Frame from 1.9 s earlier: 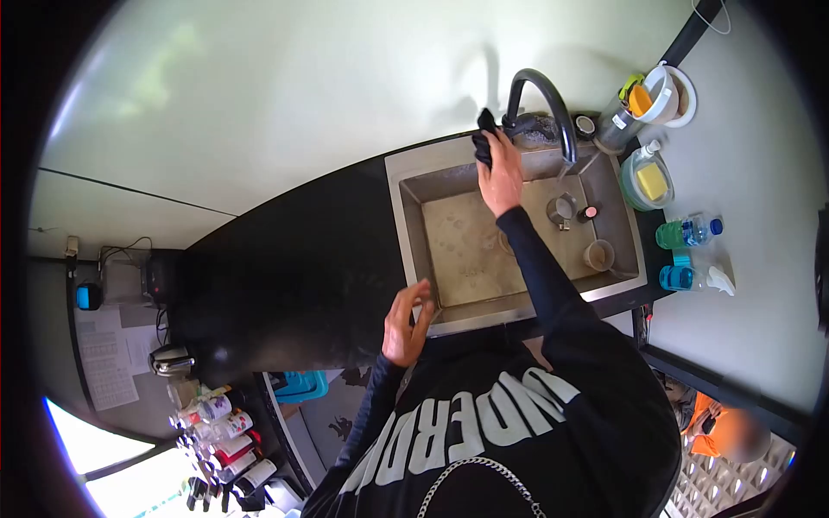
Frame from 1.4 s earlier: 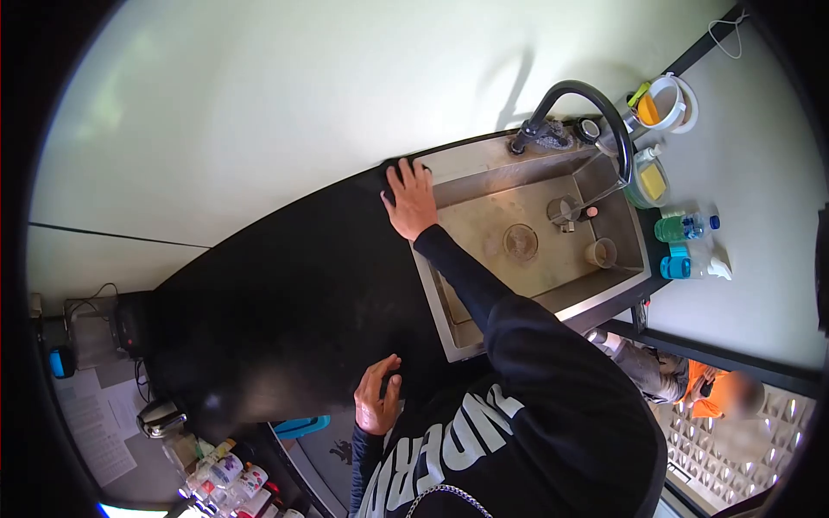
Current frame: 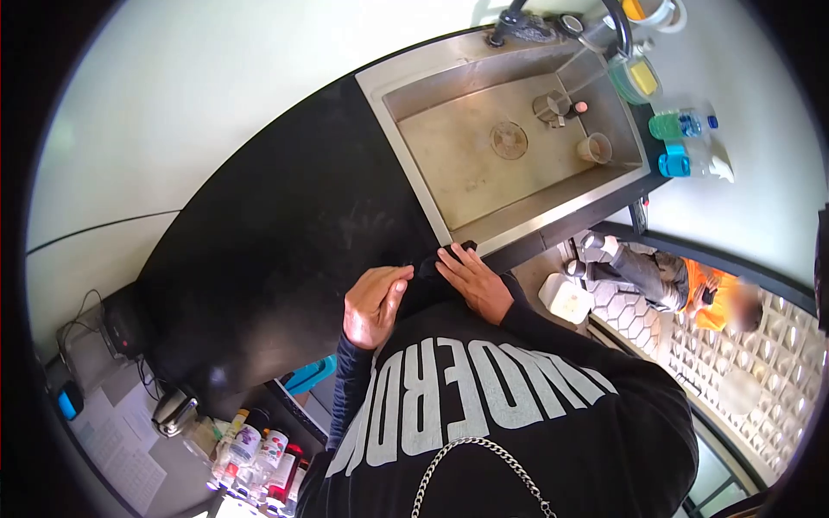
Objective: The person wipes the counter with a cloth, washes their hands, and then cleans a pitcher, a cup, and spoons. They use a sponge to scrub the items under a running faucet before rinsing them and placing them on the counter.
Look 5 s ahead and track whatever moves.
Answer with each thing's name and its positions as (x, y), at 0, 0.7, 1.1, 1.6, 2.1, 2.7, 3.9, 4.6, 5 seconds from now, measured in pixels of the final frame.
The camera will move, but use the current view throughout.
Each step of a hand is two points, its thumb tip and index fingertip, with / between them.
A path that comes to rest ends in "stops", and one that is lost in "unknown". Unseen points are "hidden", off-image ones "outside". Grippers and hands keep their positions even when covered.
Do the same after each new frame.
black cleaning cloth: (449, 258) (426, 223) (485, 236) (512, 236) (647, 166) (635, 131) (513, 45) (476, 37) (442, 52)
left hand: (402, 279)/(405, 270) (355, 276)/(364, 269) (368, 275)/(375, 267) (380, 256)/(389, 250) (416, 250)/(419, 242) (570, 215)/(561, 216) (566, 254)/(560, 251) (506, 288)/(506, 281) (411, 319)/(415, 312)
right hand: (460, 286)/(442, 262) (415, 258)/(410, 223) (490, 263)/(487, 240) (506, 269)/(506, 245) (638, 172)/(651, 163) (639, 151)/(638, 130) (521, 61)/(510, 44) (470, 55)/(470, 38) (435, 64)/(436, 47)

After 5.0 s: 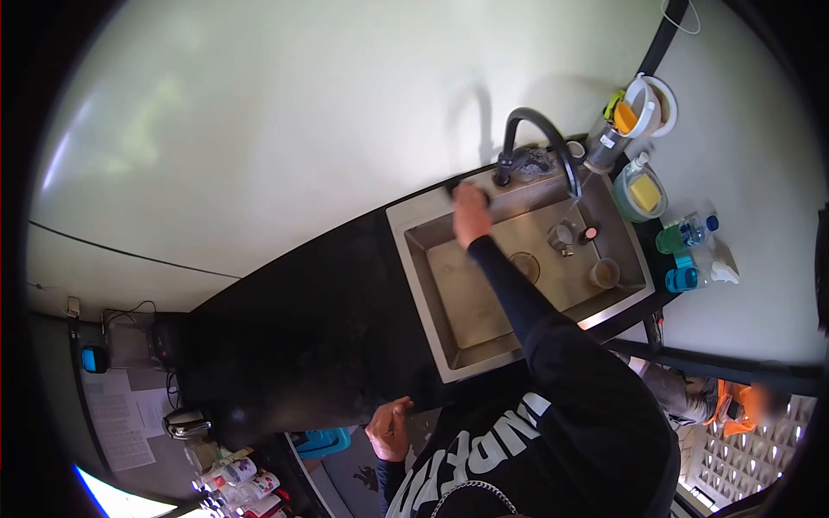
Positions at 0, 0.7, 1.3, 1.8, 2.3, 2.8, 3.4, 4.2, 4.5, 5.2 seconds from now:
black cleaning cloth: (464, 192) (418, 206) (392, 233) (364, 309) (338, 253) (337, 248) (303, 260) (305, 402) (407, 364) (579, 255)
left hand: (396, 403)/(403, 401) (358, 413)/(367, 411) (360, 401)/(367, 398) (354, 408)/(361, 405) (340, 422)/(347, 419) (336, 433)/(344, 429) (338, 456)/(345, 452) (338, 457)/(348, 451) (390, 447)/(395, 437) (585, 253)/(568, 238)
right hand: (457, 202)/(460, 187) (408, 216)/(405, 199) (388, 253)/(372, 241) (371, 329)/(355, 314) (336, 276)/(330, 261) (340, 257)/(332, 245) (305, 269)/(298, 261) (317, 418)/(306, 416) (409, 383)/(397, 376) (602, 262)/(571, 256)

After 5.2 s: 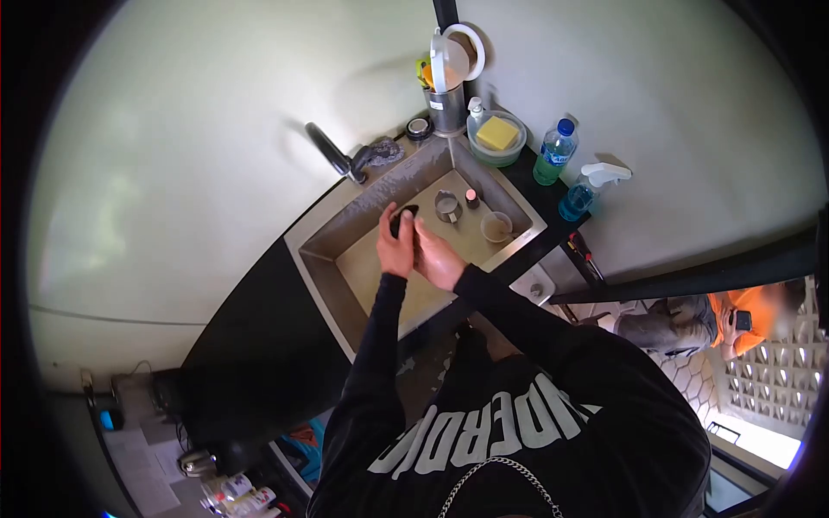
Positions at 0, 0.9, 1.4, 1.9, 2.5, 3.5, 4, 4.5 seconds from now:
black cleaning cloth: (403, 219) (397, 198) (389, 211) (390, 209) (390, 209) (394, 215) (397, 223) (405, 239)
left hand: (406, 215)/(395, 207) (395, 197)/(392, 182) (369, 208)/(384, 203) (392, 195)/(394, 197) (372, 214)/(375, 210) (381, 229)/(375, 203) (391, 224)/(392, 215) (402, 241)/(399, 234)
right hand: (424, 216)/(396, 223) (394, 194)/(377, 199) (386, 192)/(383, 193) (404, 192)/(384, 206) (390, 206)/(383, 213) (389, 225)/(387, 230) (390, 244)/(400, 239) (407, 253)/(408, 236)

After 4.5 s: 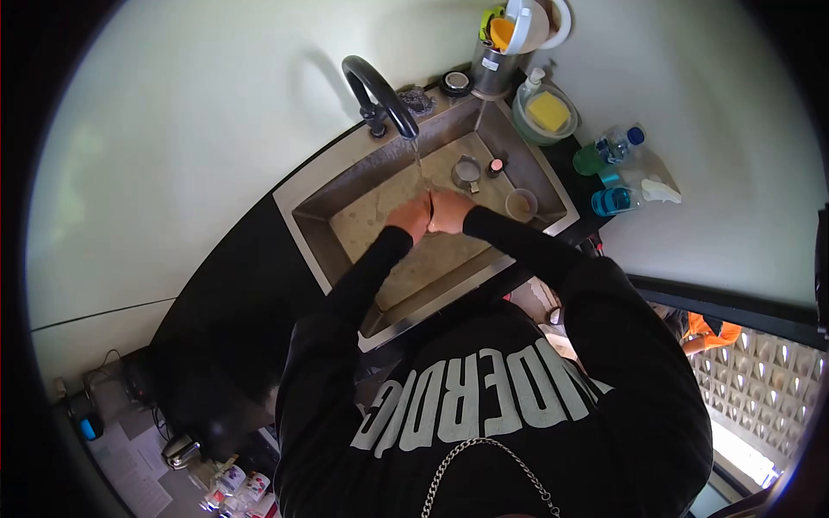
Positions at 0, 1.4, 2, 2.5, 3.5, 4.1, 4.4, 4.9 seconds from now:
black cleaning cloth: (429, 210) hidden hidden hidden (497, 265) (472, 288) (542, 322) (559, 331)
left hand: (424, 211)/(420, 202) (411, 246)/(407, 243) (388, 221)/(380, 218) (397, 241)/(388, 237) (463, 297)/(458, 280) (465, 322)/(464, 312) (486, 354)/(478, 341) (517, 373)/(535, 357)
right hand: (432, 227)/(432, 206) (416, 257)/(417, 243) (400, 232)/(403, 213) (407, 244)/(408, 221) (486, 277)/(486, 254) (489, 313)/(482, 284) (507, 355)/(515, 329) (605, 340)/(614, 326)

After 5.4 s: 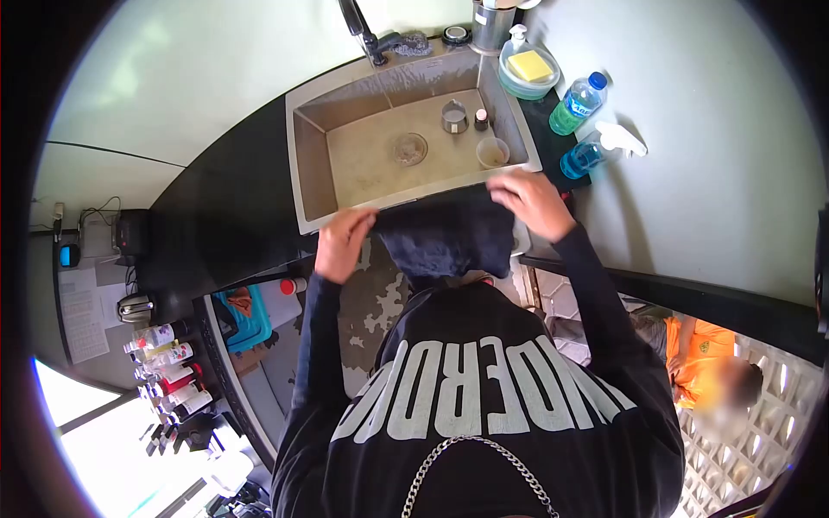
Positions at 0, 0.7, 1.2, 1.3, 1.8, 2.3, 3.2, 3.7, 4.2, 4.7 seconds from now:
black cleaning cloth: (444, 236) (424, 214) stops
small stainless steel pitcher: (453, 118) (455, 116) (387, 113) (391, 112) (407, 96) (383, 124) (376, 91) (398, 107) (384, 108) (380, 105)
left hand: (367, 222)/(371, 209) (321, 229)/(304, 208) (366, 118)/(364, 108) (374, 98)/(384, 99) (392, 80)/(398, 84) (401, 103)/(413, 106) (358, 90)/(389, 92) (378, 102)/(394, 105) (349, 133)/(357, 137) (334, 143)/(345, 166)
right hand: (498, 195)/(499, 185) (445, 125)/(454, 129) (418, 118)/(414, 122) (409, 118)/(406, 123) (421, 107)/(415, 114) (397, 119)/(398, 116) (384, 104)/(391, 96) (413, 108)/(419, 121) (403, 105)/(408, 120) (398, 103)/(400, 115)

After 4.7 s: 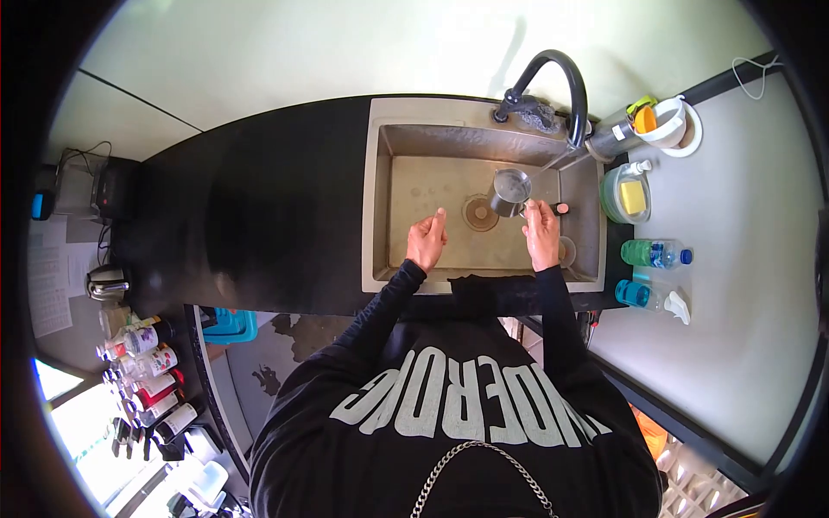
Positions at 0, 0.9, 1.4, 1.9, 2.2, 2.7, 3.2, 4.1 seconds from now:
small stainless steel pitcher: (509, 192) (451, 204) (502, 195) (503, 190) (431, 183) (478, 203) (508, 202) (506, 187)
left hand: (443, 210)/(442, 237) (408, 232)/(417, 255) (429, 221)/(434, 244) (425, 233)/(430, 255) (408, 241)/(416, 263) (412, 242)/(419, 263) (506, 200)/(500, 185) (489, 207)/(484, 203)
right hand: (531, 201)/(525, 213) (450, 187)/(461, 194) (516, 201)/(515, 211) (517, 197)/(516, 206) (434, 185)/(441, 185) (483, 204)/(488, 209) (522, 212)/(519, 221) (534, 205)/(531, 212)

